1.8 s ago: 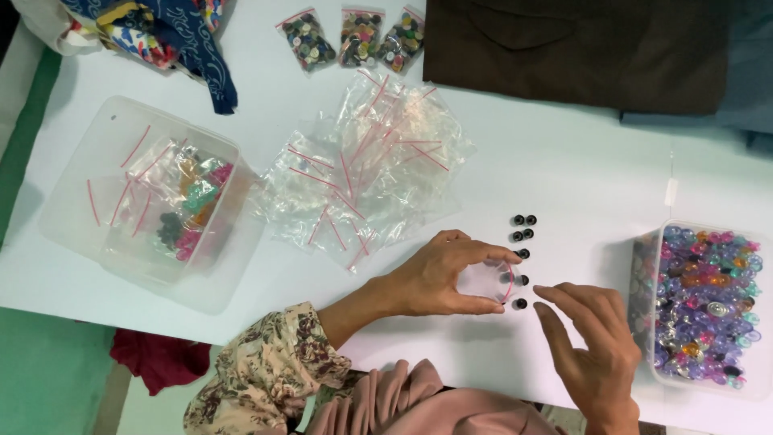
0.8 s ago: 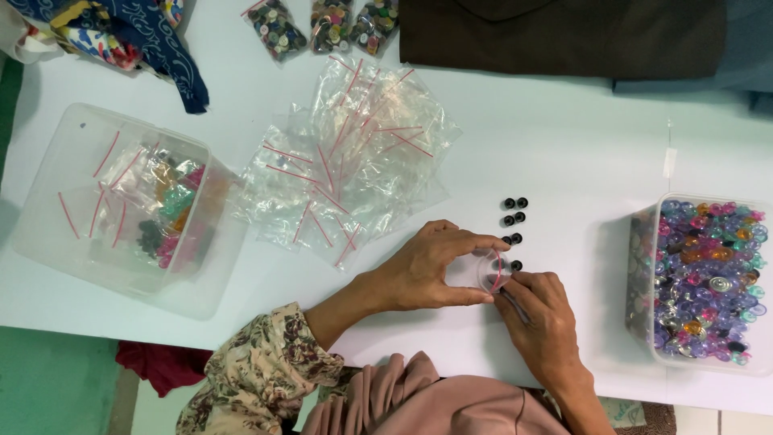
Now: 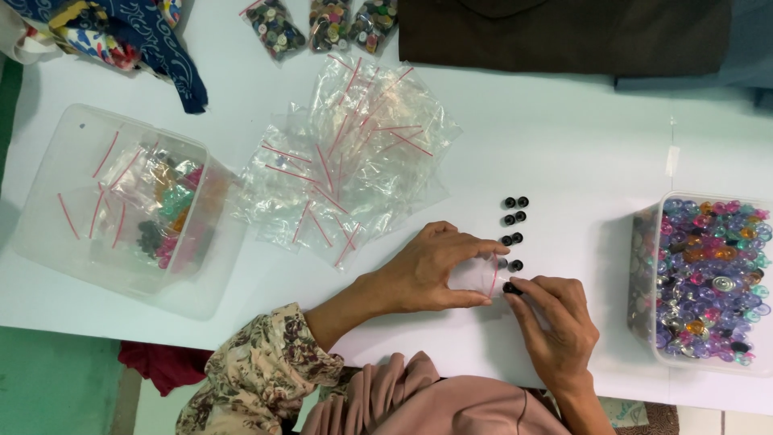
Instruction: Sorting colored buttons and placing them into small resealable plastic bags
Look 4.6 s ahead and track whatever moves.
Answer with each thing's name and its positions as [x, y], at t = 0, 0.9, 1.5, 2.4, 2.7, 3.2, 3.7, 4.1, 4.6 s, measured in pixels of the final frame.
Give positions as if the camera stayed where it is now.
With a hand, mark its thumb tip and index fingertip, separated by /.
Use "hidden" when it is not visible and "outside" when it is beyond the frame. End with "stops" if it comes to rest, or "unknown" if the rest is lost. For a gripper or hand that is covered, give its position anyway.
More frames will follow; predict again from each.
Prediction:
small clear zip bag with red seal: [475, 275] [475, 282] [453, 239] [479, 279] [478, 279] [479, 280] [477, 270] stops
pair of black buttons: [510, 263] [510, 272] [506, 266] [515, 268] [522, 281] [479, 276] hidden hidden hidden
left hand: [487, 304]/[505, 250] [488, 307]/[509, 258] [472, 279]/[469, 205] [494, 303]/[511, 253] [493, 303]/[509, 253] [490, 305]/[510, 254] [495, 296]/[508, 240] stops
right hand: [511, 295]/[519, 279] [522, 278]/[529, 258] [506, 275]/[511, 253] [517, 277]/[521, 260] [522, 286]/[530, 273] [511, 292]/[516, 276] [518, 246]/[517, 230] stops

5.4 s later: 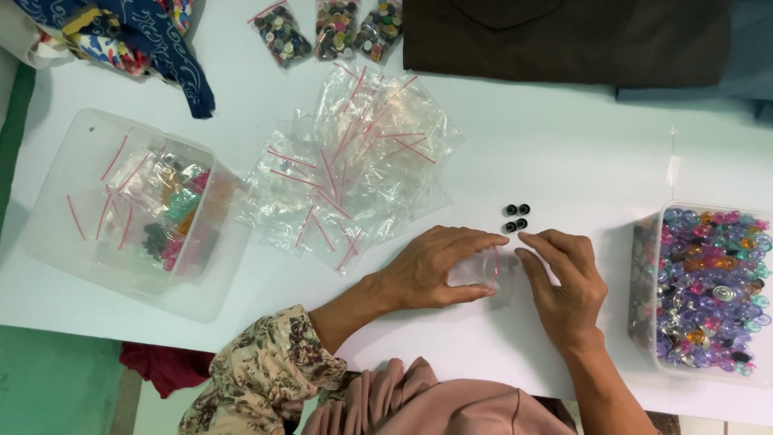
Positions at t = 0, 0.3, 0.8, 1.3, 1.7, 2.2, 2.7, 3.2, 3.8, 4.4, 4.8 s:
small clear zip bag with red seal: [476, 268] [475, 267] [475, 268] [475, 267] [472, 262] [472, 262] [471, 259] [466, 253] [465, 250] [509, 238] [497, 256]
pair of black buttons: [516, 225] [516, 226] [514, 228] [515, 230] [511, 260] hidden hidden hidden hidden hidden hidden
pair of black buttons: [517, 209] [517, 209] [517, 209] [517, 209] [517, 209] [517, 209] [504, 207] [513, 232] hidden hidden hidden
left hand: [495, 292]/[506, 237] [495, 295]/[506, 238] [495, 294]/[506, 239] [495, 293]/[507, 238] [493, 287]/[502, 229] [490, 288]/[501, 230] [492, 283]/[499, 226] [488, 278]/[492, 219] [488, 276]/[487, 215] [464, 241]/[468, 203] [480, 268]/[487, 235]
right hand: [524, 247]/[525, 236] [521, 235]/[526, 221] [515, 233]/[516, 222] [517, 234]/[520, 225] [511, 266]/[512, 254] [542, 222]/[552, 205] [503, 211]/[506, 196] [511, 236]/[515, 219] [473, 270]/[474, 259] [551, 246]/[548, 245] [532, 261]/[526, 256]

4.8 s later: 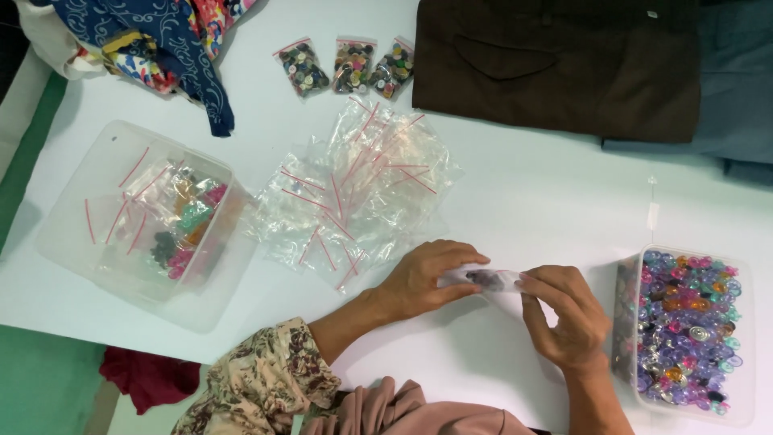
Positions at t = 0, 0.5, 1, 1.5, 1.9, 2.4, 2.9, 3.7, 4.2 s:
small clear zip bag with red seal: [495, 280] [505, 267] [511, 271] [499, 277] [495, 266] [506, 256] [511, 263] [502, 267] [505, 260]
left hand: [478, 292]/[486, 260] [481, 287]/[484, 269] [480, 286]/[482, 274] [479, 282]/[480, 271] [475, 275]/[470, 281] [482, 280]/[478, 270] [484, 292]/[481, 276] [482, 288]/[472, 282] [486, 289]/[476, 272]
right hand: [528, 287]/[523, 282] [500, 283]/[499, 276] [500, 281]/[497, 282] [505, 281]/[495, 269] [501, 279]/[499, 285] [499, 278]/[497, 288] [502, 283]/[503, 289] [500, 280]/[497, 287] [500, 281]/[502, 292]

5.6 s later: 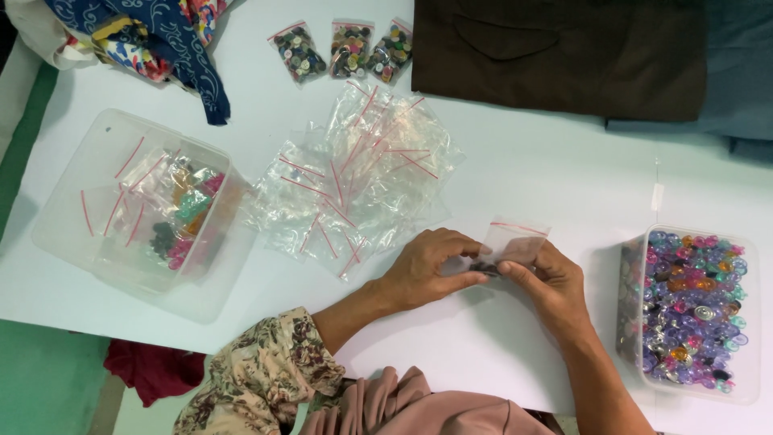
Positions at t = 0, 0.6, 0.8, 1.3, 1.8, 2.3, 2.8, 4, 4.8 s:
small clear zip bag with red seal: [510, 245] [507, 246] [511, 244] [509, 241] [506, 241] [499, 256] [499, 249] [499, 244] [491, 246]
left hand: [486, 276]/[484, 255] [480, 265]/[479, 259] [477, 256]/[480, 243] [465, 247]/[476, 229] [470, 248]/[478, 229] [476, 263]/[476, 252] [478, 267]/[471, 261] [484, 269]/[480, 267] [486, 270]/[477, 269]
right hand: [500, 266]/[501, 269] [502, 267]/[504, 271] [508, 262]/[510, 265] [506, 258]/[512, 251] [504, 256]/[509, 251] [492, 266]/[493, 259] [500, 265]/[500, 266] stops

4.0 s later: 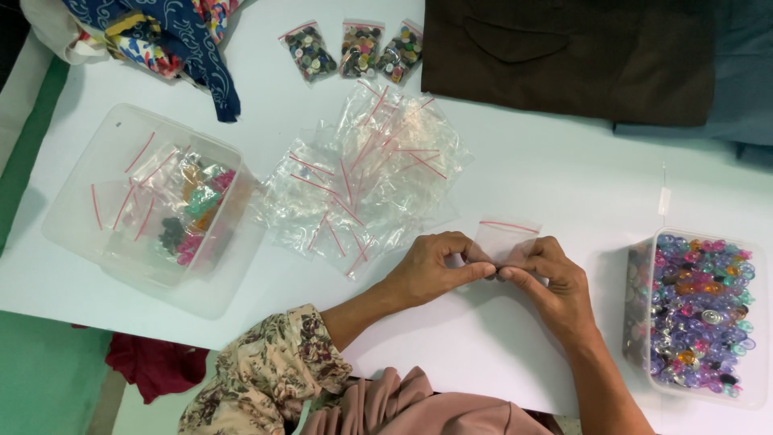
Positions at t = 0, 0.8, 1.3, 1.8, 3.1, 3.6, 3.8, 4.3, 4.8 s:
left hand: [491, 270]/[487, 268] [492, 271]/[483, 270] [491, 274]/[481, 272] [491, 281]/[483, 274] [485, 265]/[480, 263] [486, 267]/[478, 264] [487, 262]/[485, 262] [482, 250]/[484, 256] [488, 261]/[485, 258]
right hand: [505, 272]/[503, 272] [503, 270]/[505, 267] [520, 262]/[516, 262] [509, 268]/[506, 260] [500, 273]/[505, 265] [499, 272]/[501, 268] [515, 271]/[518, 266] [523, 272]/[524, 265] [509, 280]/[511, 276]

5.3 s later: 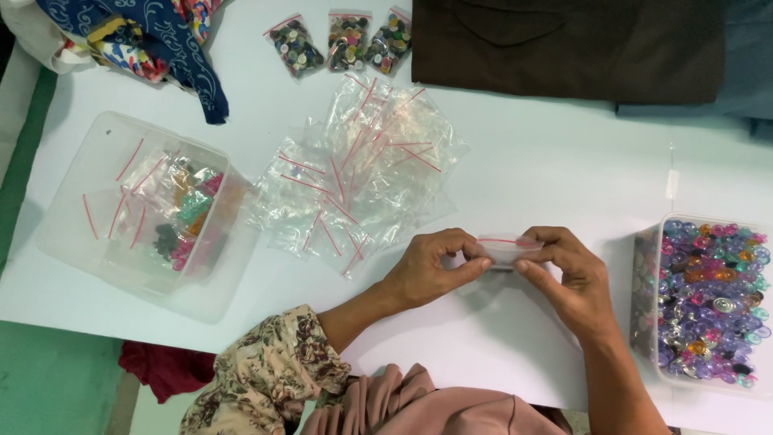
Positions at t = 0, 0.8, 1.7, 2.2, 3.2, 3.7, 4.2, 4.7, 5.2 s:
small clear zip bag with red seal: [505, 251] [512, 257] [501, 265] [502, 265] [495, 263] [493, 268] [489, 273] [492, 271] [499, 269]
right hand: [519, 264]/[519, 267] [511, 269]/[512, 261] [507, 276]/[507, 268] [508, 275]/[508, 267] [477, 282]/[477, 270] [506, 272]/[500, 256] [496, 277]/[497, 269] [508, 275]/[507, 270] [518, 272]/[517, 264]

